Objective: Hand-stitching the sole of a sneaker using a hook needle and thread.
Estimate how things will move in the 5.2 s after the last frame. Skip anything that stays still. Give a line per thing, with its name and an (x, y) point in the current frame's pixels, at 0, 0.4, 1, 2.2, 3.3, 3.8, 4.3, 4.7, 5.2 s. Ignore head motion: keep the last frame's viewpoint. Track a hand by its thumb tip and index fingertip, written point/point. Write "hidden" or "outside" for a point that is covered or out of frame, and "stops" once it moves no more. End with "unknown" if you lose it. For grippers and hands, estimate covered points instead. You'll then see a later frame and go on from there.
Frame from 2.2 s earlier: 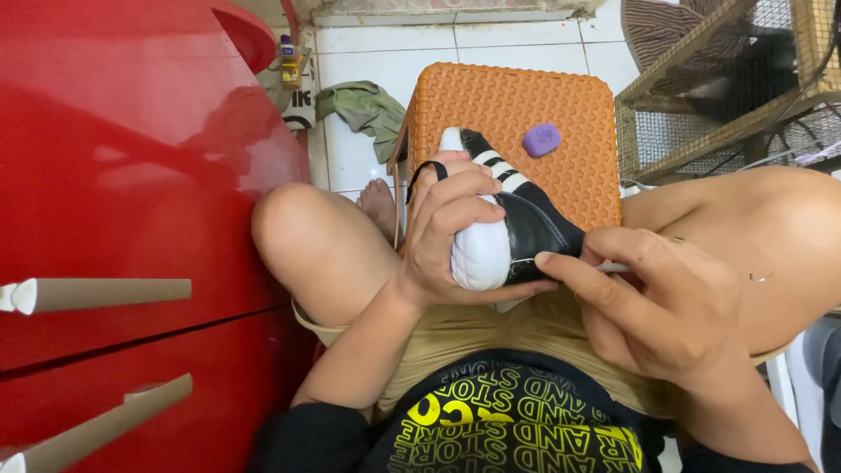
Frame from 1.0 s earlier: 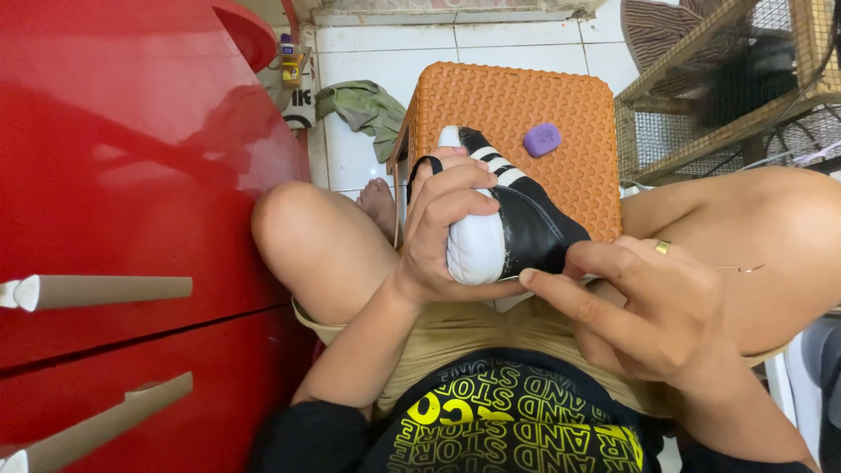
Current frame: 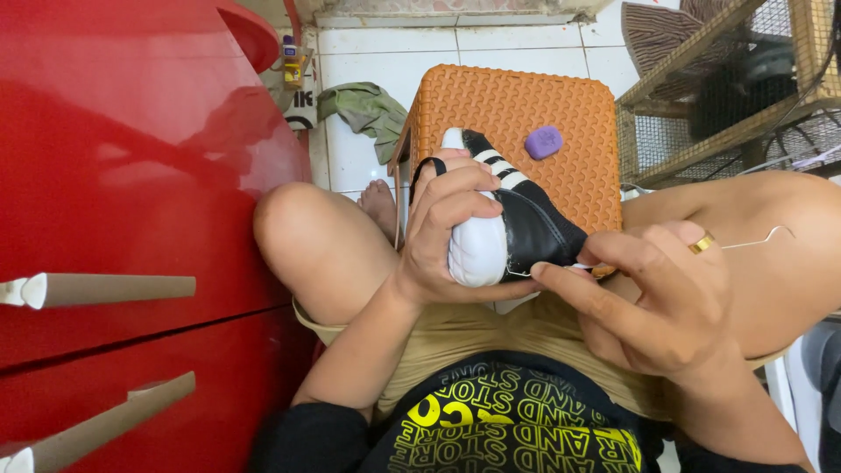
thin metal hook needle: (649, 258) (650, 262) (674, 242) (638, 261) (642, 259) (648, 260) stops
left hand: (544, 281)/(492, 207) (547, 275)/(491, 208) (571, 285)/(508, 216) (561, 289)/(496, 213) (559, 292)/(502, 215) (563, 293)/(508, 217) (563, 291)/(505, 216) (562, 292)/(501, 215) (565, 290)/(509, 217)
right hand: (591, 278)/(540, 268) (592, 266)/(540, 263) (631, 227)/(582, 226) (594, 287)/(587, 256) (584, 265)/(558, 249) (594, 261)/(565, 247) (596, 260)/(567, 246) (604, 255)/(566, 245) (592, 268)/(561, 251)

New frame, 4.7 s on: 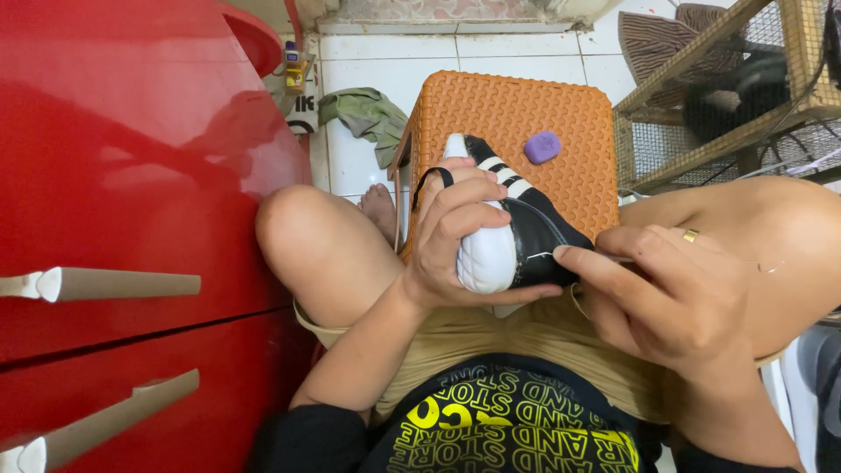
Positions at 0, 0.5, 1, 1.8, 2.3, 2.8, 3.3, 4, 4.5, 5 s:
thin metal hook needle: (644, 260) (650, 263) (645, 256) (642, 258) (641, 260) (639, 258) (632, 257) (616, 269) (620, 273) (640, 239)
left hand: (560, 293)/(500, 216) (563, 292)/(508, 219) (561, 291)/(503, 216) (560, 289)/(503, 217) (560, 288)/(499, 214) (559, 291)/(500, 214) (556, 286)/(497, 212) (539, 290)/(504, 215) (543, 282)/(499, 215) (564, 291)/(507, 219)
right hand: (601, 256)/(564, 247) (589, 269)/(560, 252) (588, 262)/(561, 245) (583, 264)/(559, 248) (583, 264)/(556, 249) (583, 264)/(555, 251) (567, 265)/(553, 246) (526, 286)/(531, 247) (525, 298)/(543, 279) (576, 226)/(602, 199)

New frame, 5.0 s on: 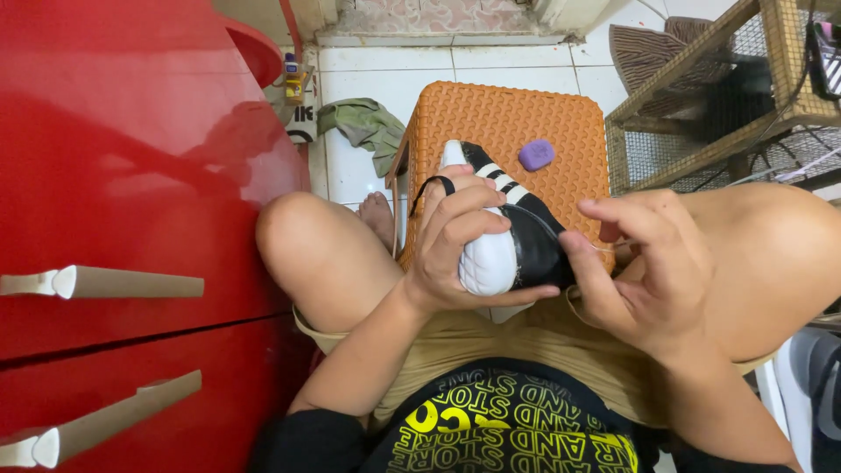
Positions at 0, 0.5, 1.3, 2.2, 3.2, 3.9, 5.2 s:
black sneaker with white sole and stripes: (503, 223) (502, 222) (500, 221) (502, 225) (489, 183) (448, 152) (450, 158)
thin metal hook needle: (631, 242) (592, 245) (589, 259) (603, 241) (595, 122) (542, 131) (534, 129)
left hand: (559, 293)/(503, 224) (549, 282)/(501, 223) (535, 263)/(507, 222) (559, 288)/(509, 231) (536, 212)/(492, 155) (460, 182)/(484, 146) (470, 182)/(479, 147)
right hand: (569, 230)/(593, 204) (530, 250)/(529, 237) (526, 260)/(526, 254) (557, 229)/(549, 225) (564, 123)/(557, 125) (516, 157)/(492, 143) (509, 154)/(483, 145)

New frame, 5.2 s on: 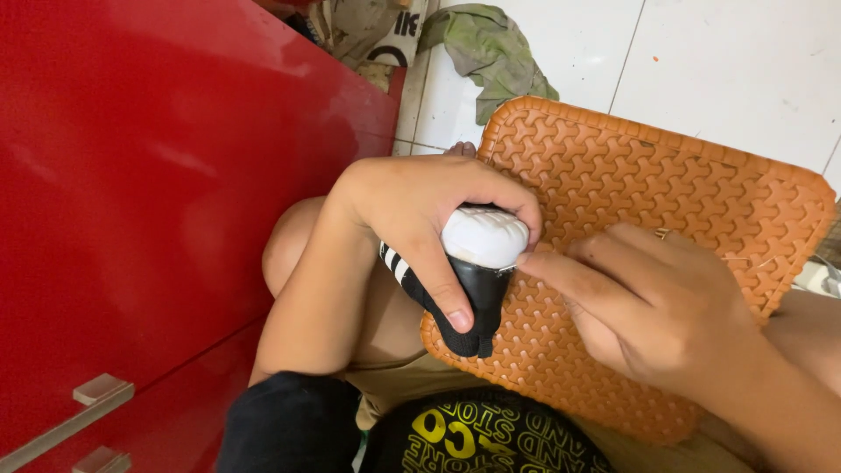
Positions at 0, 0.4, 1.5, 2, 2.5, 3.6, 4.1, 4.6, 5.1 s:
thin metal hook needle: (624, 260) (626, 259) (640, 260) (640, 260) (637, 260) (639, 266) (642, 267) (649, 272) (652, 277)

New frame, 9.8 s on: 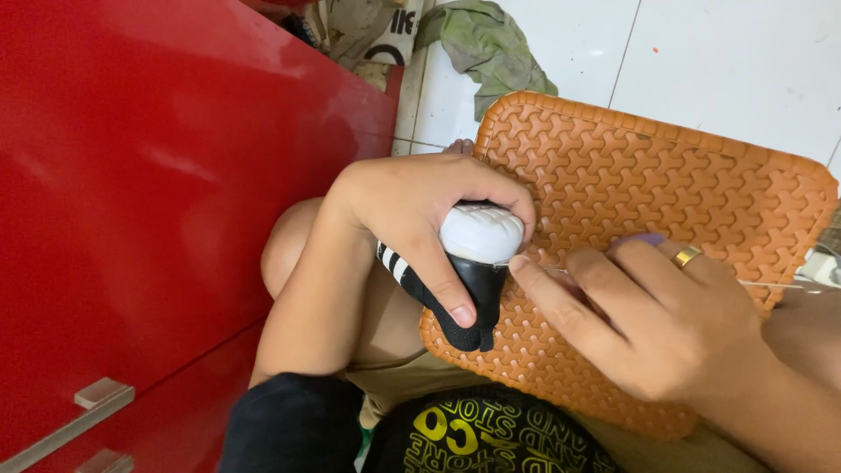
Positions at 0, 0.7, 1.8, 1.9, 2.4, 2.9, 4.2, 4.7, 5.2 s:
black sneaker with white sole and stripes: (460, 265) (461, 264) (459, 265) (460, 265) (460, 265) (460, 264) (464, 266) (461, 268) (474, 247)
thin metal hook needle: (649, 277) (646, 271) (638, 269) (637, 269) (638, 269) (652, 274) (605, 279) (573, 278) (647, 259)
left hand: (466, 320)/(517, 252) (466, 320)/(518, 253) (464, 322)/(520, 253) (467, 320)/(517, 251) (466, 321)/(519, 251) (467, 321)/(517, 252) (472, 324)/(514, 255) (466, 326)/(516, 251) (498, 315)/(514, 212)
right hand: (573, 273)/(523, 259) (572, 274)/(527, 253) (577, 263)/(525, 255) (575, 266)/(525, 254) (577, 266)/(525, 252) (575, 279)/(529, 251) (533, 276)/(508, 262) (524, 284)/(522, 278) (578, 271)/(595, 271)

